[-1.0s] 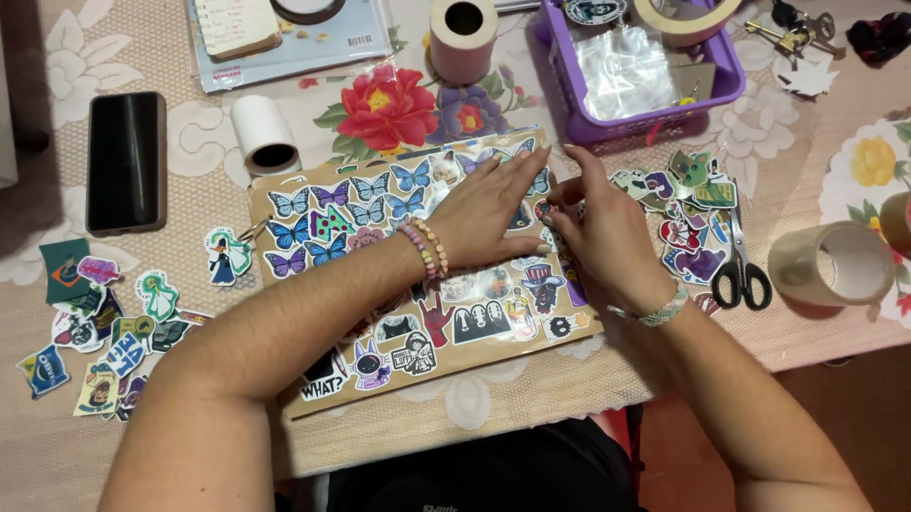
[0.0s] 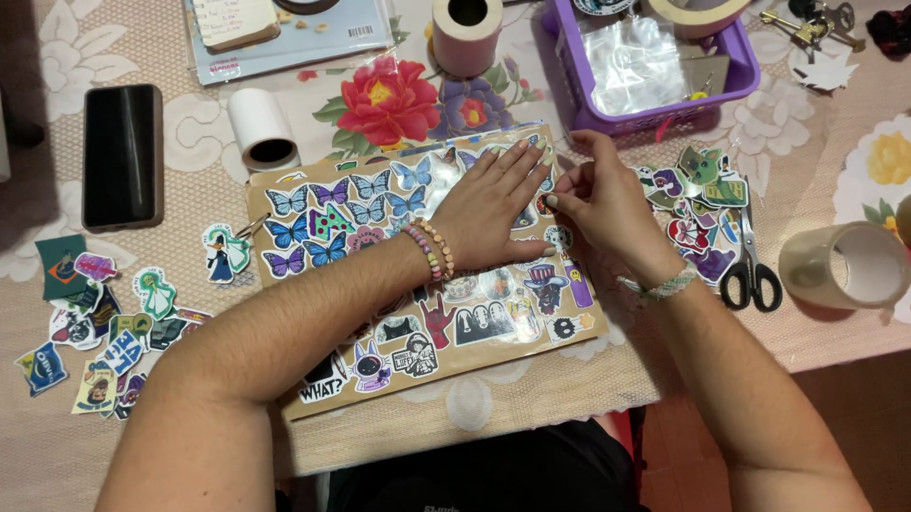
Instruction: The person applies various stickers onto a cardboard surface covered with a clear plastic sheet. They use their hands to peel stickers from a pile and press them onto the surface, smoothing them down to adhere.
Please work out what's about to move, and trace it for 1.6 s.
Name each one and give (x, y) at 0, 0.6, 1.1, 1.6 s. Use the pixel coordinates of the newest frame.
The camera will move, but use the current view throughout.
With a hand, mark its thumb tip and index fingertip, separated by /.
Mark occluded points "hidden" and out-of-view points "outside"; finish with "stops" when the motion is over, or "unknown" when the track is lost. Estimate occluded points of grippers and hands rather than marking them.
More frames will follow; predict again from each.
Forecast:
small round black and orange sticker: (545, 203) (590, 245) (550, 328) hidden
left hand: (552, 250)/(551, 163) (472, 391)/(503, 314) (515, 388)/(515, 353) (210, 428)/(206, 422)
right hand: (551, 205)/(570, 141) (603, 244)/(621, 187) (567, 337)/(644, 269) (521, 354)/(577, 326)

